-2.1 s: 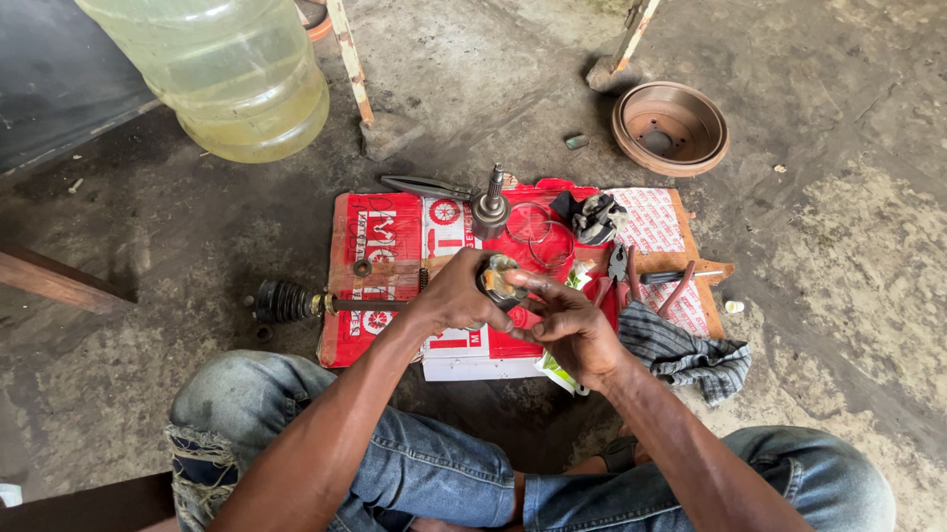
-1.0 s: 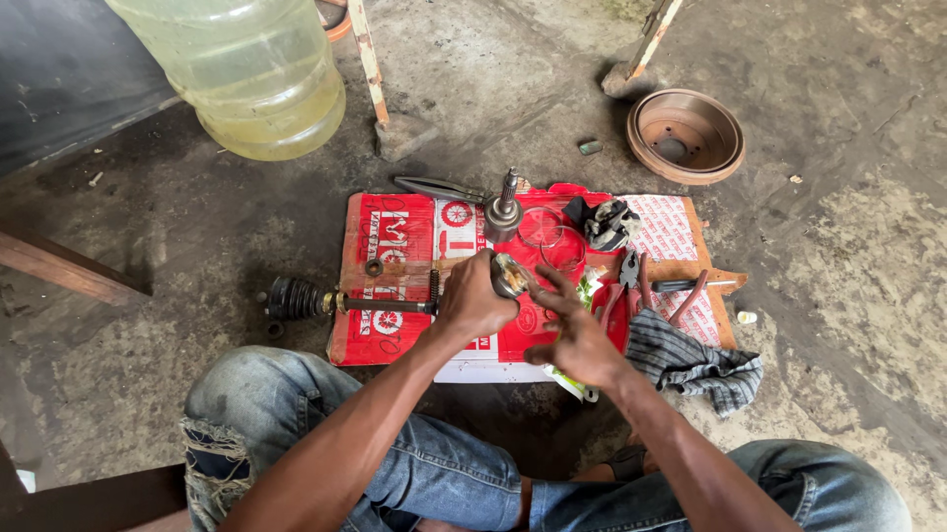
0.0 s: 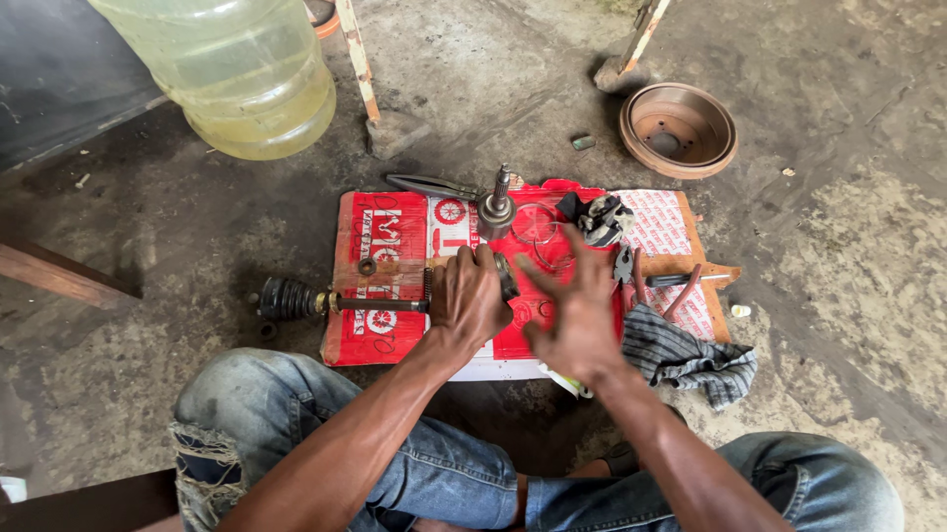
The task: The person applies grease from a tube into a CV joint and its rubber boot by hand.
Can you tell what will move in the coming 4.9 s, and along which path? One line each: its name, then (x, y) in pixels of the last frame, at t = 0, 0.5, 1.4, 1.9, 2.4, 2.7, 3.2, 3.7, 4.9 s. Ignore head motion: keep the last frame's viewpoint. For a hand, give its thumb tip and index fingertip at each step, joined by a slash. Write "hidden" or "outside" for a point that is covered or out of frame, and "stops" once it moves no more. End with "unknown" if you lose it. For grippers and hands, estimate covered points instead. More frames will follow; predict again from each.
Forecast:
grease-filled metal CV joint housing: (503, 278) (501, 276) (493, 301) (501, 306) (498, 310) (496, 305) stops
left hand: (488, 300)/(479, 264) (496, 285)/(486, 263) (511, 322)/(521, 290) (526, 312)/(535, 299) (505, 306)/(520, 301) (500, 304)/(519, 288) (504, 307)/(520, 289) (498, 300)/(514, 285) (512, 295)/(518, 292)
right hand: (535, 332)/(521, 266) (528, 337)/(507, 264) (576, 315)/(541, 292) (570, 324)/(520, 276) (579, 315)/(529, 278) (580, 312)/(541, 285) (566, 321)/(523, 272) (572, 320)/(543, 273) (581, 317)/(542, 281)

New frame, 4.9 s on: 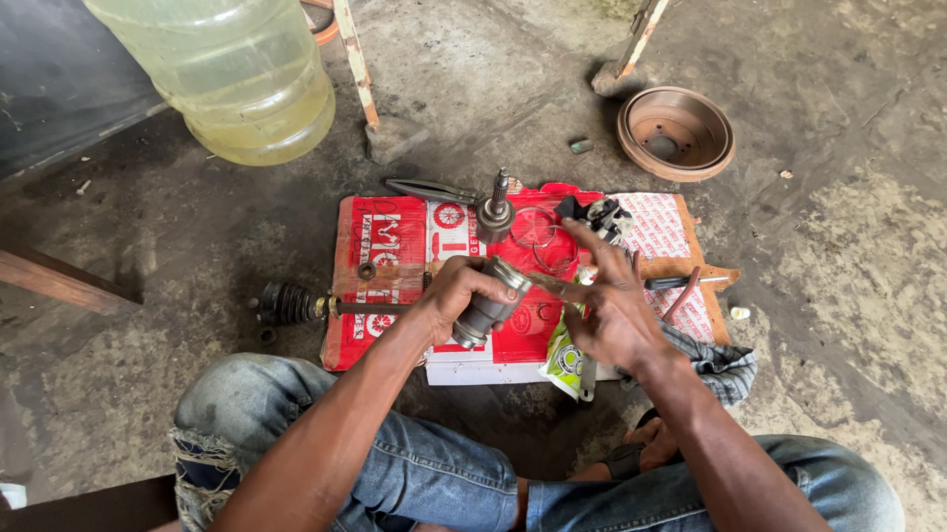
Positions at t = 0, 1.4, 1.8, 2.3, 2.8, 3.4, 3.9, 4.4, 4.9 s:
grease-filled metal CV joint housing: (493, 299) (481, 255) (498, 271) stops
small coil spring: hidden (541, 272) (535, 263) (522, 267) (515, 260) (515, 261) (509, 265) hidden hidden
left hand: (508, 295)/(514, 292) (482, 276)/(470, 233) (494, 292)/(489, 242) (499, 296)/(491, 250) (501, 295)/(490, 244) (505, 295)/(493, 242) (506, 298)/(492, 243) (510, 298)/(494, 256) (514, 312)/(503, 244)
right hand: (577, 316)/(538, 280) (555, 275)/(589, 221) (554, 270)/(598, 209) (533, 281)/(555, 227) (529, 295)/(532, 253) (523, 307)/(532, 252) (522, 314)/(514, 265) (521, 328)/(512, 278) (540, 311)/(512, 270)

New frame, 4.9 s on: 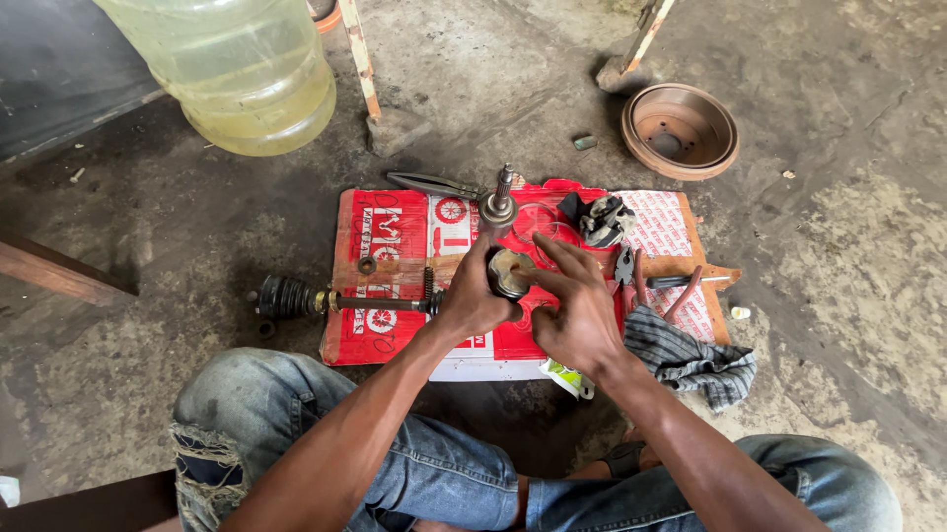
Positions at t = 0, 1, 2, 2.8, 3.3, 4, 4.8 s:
grease-filled metal CV joint housing: (509, 275) (504, 285) (504, 285) (506, 295) (506, 280) (508, 272) (506, 281)
left hand: (522, 312)/(511, 243) (504, 322)/(512, 286) (481, 286)/(485, 264) (507, 328)/(516, 295) (509, 307)/(489, 263) (511, 293)/(488, 254) (514, 306)/(496, 271)
right hand: (549, 312)/(522, 270) (554, 330)/(512, 281) (551, 333)/(522, 275) (575, 306)/(522, 276) (548, 331)/(509, 276) (543, 333)/(515, 264) (551, 333)/(504, 272)

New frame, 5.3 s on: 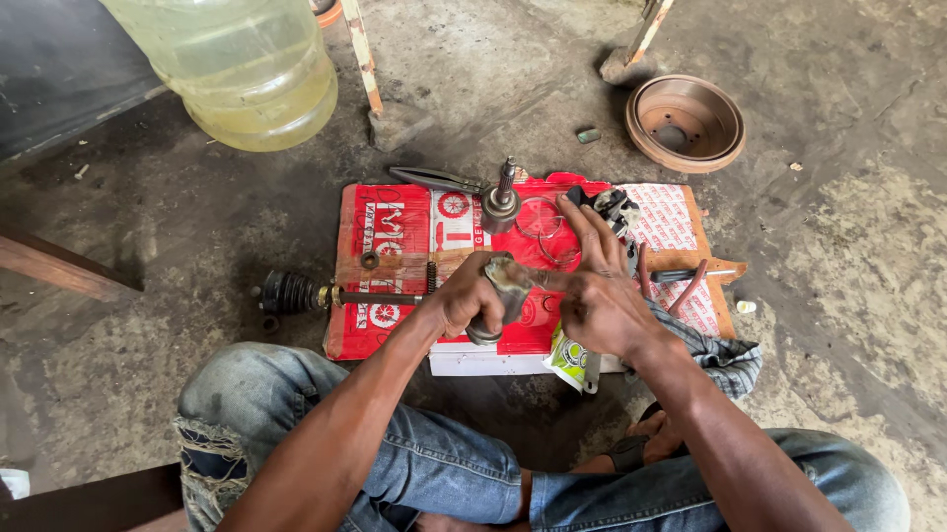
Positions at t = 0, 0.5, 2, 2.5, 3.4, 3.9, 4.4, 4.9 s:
grease-filled metal CV joint housing: (500, 294) (495, 310) (500, 264) (496, 259) (490, 259) (493, 274) (491, 266) (497, 276)
left hand: (495, 317)/(512, 294) (465, 325)/(519, 306) (517, 282)/(484, 244) (503, 273)/(473, 243) (511, 281)/(475, 251) (521, 293)/(491, 259) (495, 285)/(470, 249) (486, 298)/(470, 250)
right hand: (574, 307)/(508, 275) (578, 310)/(510, 283) (544, 331)/(524, 249) (532, 331)/(525, 238) (543, 314)/(534, 250) (530, 320)/(523, 245) (560, 300)/(515, 259) (553, 311)/(508, 269)

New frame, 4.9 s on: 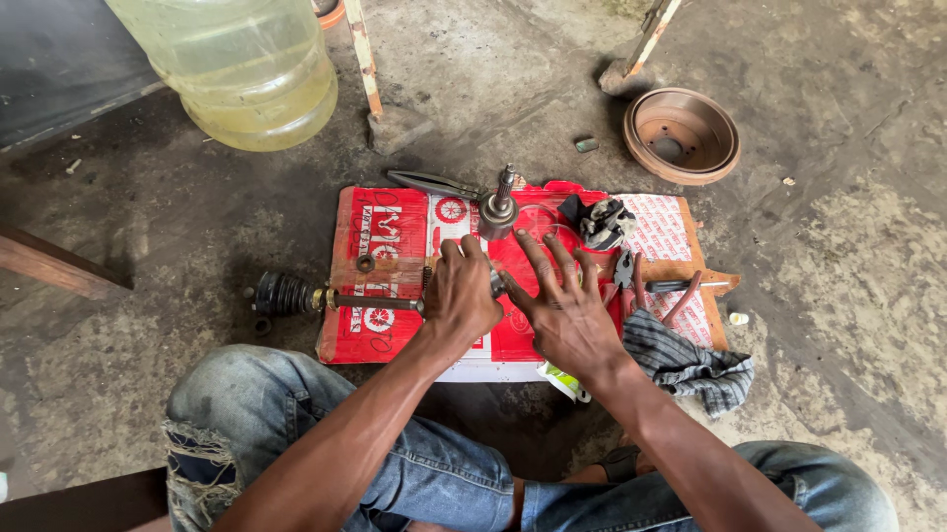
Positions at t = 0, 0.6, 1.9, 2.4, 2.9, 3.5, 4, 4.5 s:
grease-filled metal CV joint housing: (493, 281) (487, 275) (490, 274) (498, 266) (485, 257) (486, 258) (453, 229) (442, 216)
left hand: (482, 302)/(467, 254) (482, 295)/(461, 256) (496, 295)/(461, 257) (509, 286)/(475, 253) (506, 266)/(467, 246) (512, 275)/(471, 248) (491, 244)/(450, 222) (470, 226)/(448, 207)
right hand: (548, 316)/(504, 274) (524, 345)/(496, 269) (530, 350)/(502, 265) (515, 349)/(505, 243) (546, 331)/(514, 272) (534, 332)/(525, 250) (584, 304)/(586, 231) (588, 308)/(583, 259)

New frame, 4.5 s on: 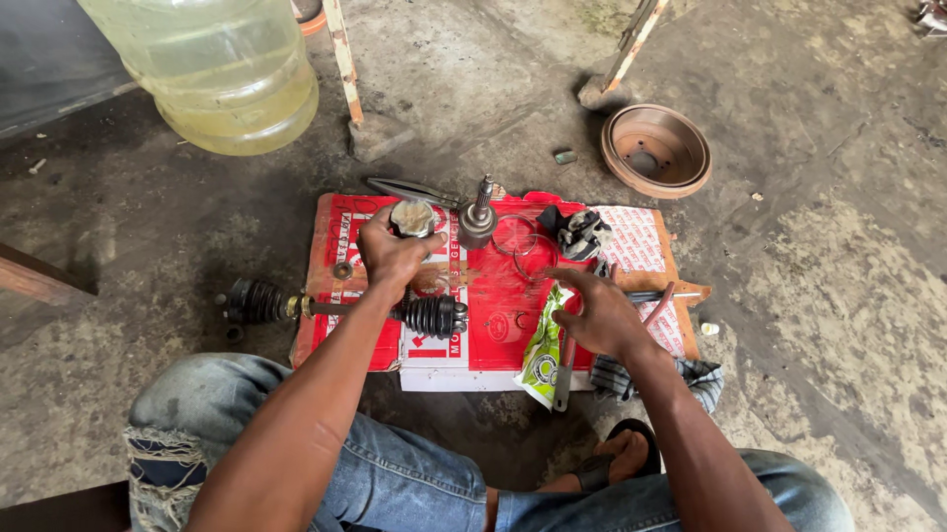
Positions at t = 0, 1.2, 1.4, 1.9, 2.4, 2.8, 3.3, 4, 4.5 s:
metal CV joint housing with splined shaft: (476, 219) (478, 200) (479, 201) (532, 202) (517, 338) stops
green and white grease tube: (545, 347) (545, 347) (648, 316) (698, 322) (777, 323) (783, 331) (821, 343) (668, 229) (634, 178)
left hand: (441, 234)/(419, 215) (503, 237)/(516, 219) (492, 234)/(501, 218) (540, 234)/(516, 207) (534, 340)/(507, 315) (580, 337)/(553, 289) (584, 308)/(583, 319) (532, 282)/(532, 293) (525, 277)/(524, 289)
right hand: (557, 316)/(552, 268) (533, 342)/(600, 286) (534, 348)/(605, 287) (576, 311)/(634, 262) (645, 286)/(688, 250) (606, 276)/(655, 231) (585, 272)/(629, 233) (574, 253)/(588, 221) (567, 261)/(593, 248)

